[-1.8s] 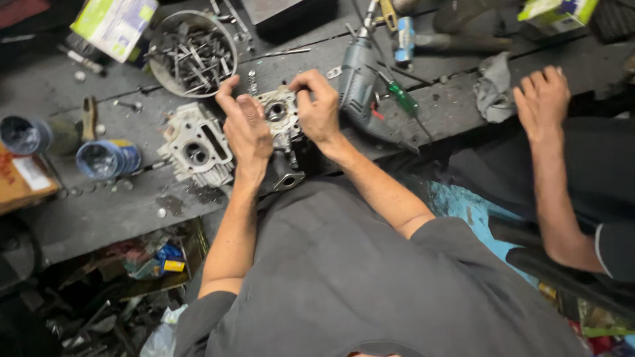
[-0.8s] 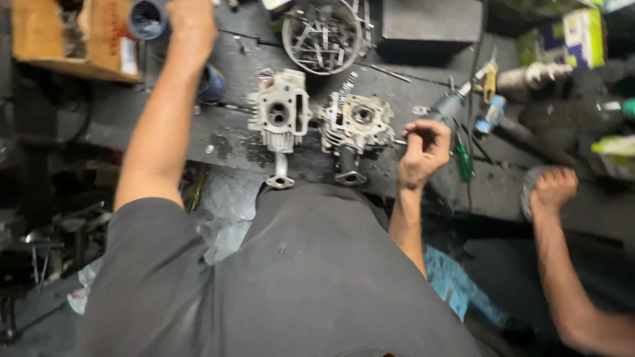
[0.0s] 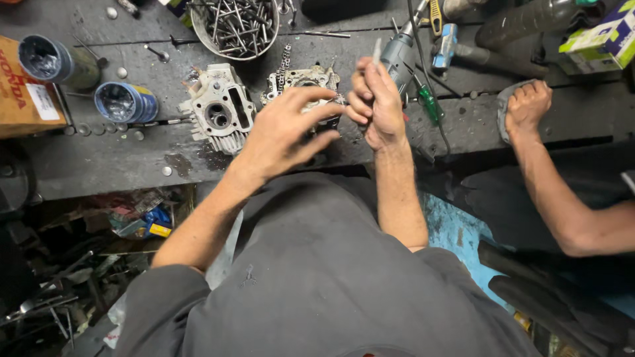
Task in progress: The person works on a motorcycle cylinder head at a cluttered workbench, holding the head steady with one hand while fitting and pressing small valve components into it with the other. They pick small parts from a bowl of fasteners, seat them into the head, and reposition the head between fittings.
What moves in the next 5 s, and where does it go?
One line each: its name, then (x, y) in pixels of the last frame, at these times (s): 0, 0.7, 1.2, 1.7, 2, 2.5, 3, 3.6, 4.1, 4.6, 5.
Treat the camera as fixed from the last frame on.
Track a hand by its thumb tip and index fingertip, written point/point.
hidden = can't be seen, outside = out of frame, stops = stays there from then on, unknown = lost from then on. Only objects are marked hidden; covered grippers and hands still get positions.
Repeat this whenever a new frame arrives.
grimy cylinder head with timing chain: (303, 89) (326, 98) (342, 120) (338, 113) (330, 114) (325, 119) (324, 118) (325, 119) (324, 121) stops
thin metal scraper blade: (376, 58) (396, 78) (379, 105) (380, 117) (358, 123) (351, 128) (345, 127) hidden hidden (351, 123) (335, 148)
left hand: (333, 131)/(338, 106) (357, 149)/(354, 110) (377, 139)/(331, 100) (368, 144)/(325, 88) (364, 153)/(316, 89) (354, 154)/(309, 92) (350, 154)/(310, 94) (348, 154)/(311, 94) (347, 152)/(310, 96) (351, 145)/(298, 103) (342, 153)/(297, 103)
right hand: (374, 62)/(355, 58) (393, 67)/(389, 62) (379, 109)/(383, 102) (367, 126)/(367, 118) (355, 122)/(353, 115) (347, 128)/(343, 121) (340, 134)/(337, 127) (337, 134)/(336, 131) (340, 132)/(338, 128) (348, 133)/(342, 115) (336, 144)/(334, 132)

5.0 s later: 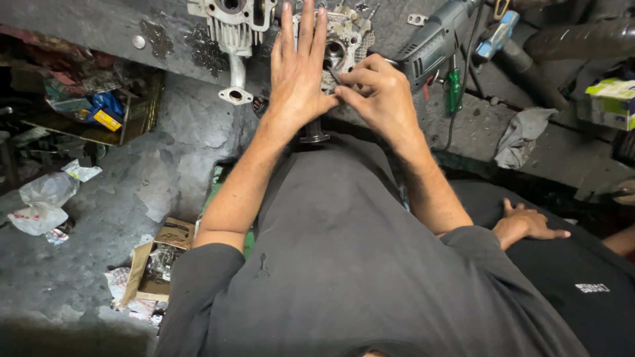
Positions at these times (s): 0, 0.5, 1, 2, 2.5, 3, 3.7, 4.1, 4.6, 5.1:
grimy cylinder head with timing chain: (333, 52) (331, 51) (332, 55) (335, 60) (335, 70) (325, 67) (309, 62) (320, 58) (332, 56) (350, 54)
thin metal scraper blade: (343, 84) hidden hidden hidden hidden hidden (339, 62) (354, 60) (371, 58) (372, 68)
left hand: (344, 98)/(321, 10) (343, 100)/(319, 9) (345, 104)/(320, 12) (339, 103)/(323, 22) (337, 107)/(324, 32) unknown
right hand: (345, 80)/(349, 65) (341, 81)/(344, 68) (362, 63)/(363, 53) (359, 54)/(360, 46) (348, 60)/(347, 51) (336, 57)/(343, 52) (339, 68)/(348, 59) (357, 60)/(358, 52) (377, 54)/(374, 44) (364, 71)/(368, 59)

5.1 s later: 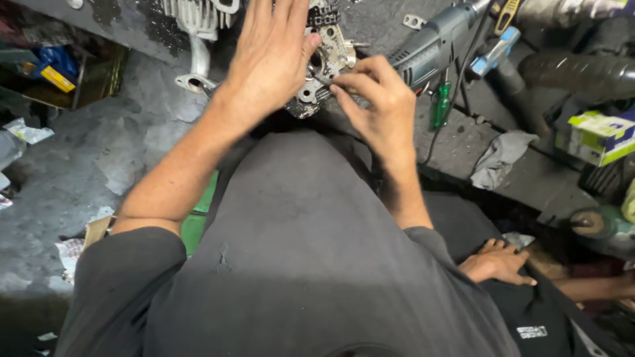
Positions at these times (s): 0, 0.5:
grimy cylinder head with timing chain: (319, 65) (322, 50)
thin metal scraper blade: (342, 87) (357, 67)
left hand: (317, 36)/outside (316, 11)/outside
right hand: (334, 89)/(338, 77) (349, 68)/(346, 54)

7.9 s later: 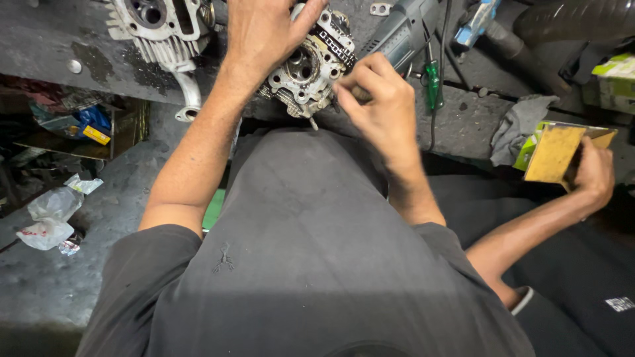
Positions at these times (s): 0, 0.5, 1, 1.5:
thin metal scraper blade: (352, 92) (380, 53) (376, 31) (367, 23)
right hand: (341, 81)/(350, 78) (375, 57)/(376, 49) (367, 44)/(370, 34) (362, 37)/(362, 23)

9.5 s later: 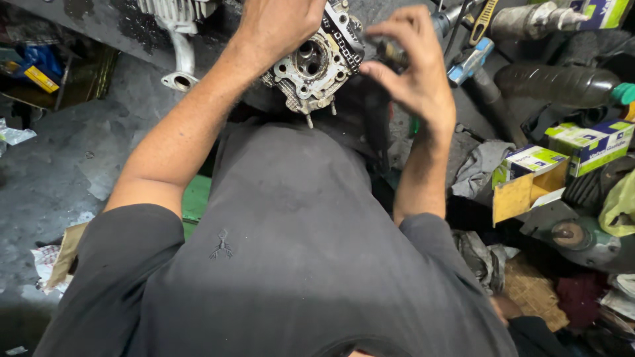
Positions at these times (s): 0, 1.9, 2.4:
thin metal scraper blade: (385, 54) (334, 73) hidden
right hand: (368, 64)/(377, 36) (329, 77)/(341, 71) (343, 59)/(350, 59)

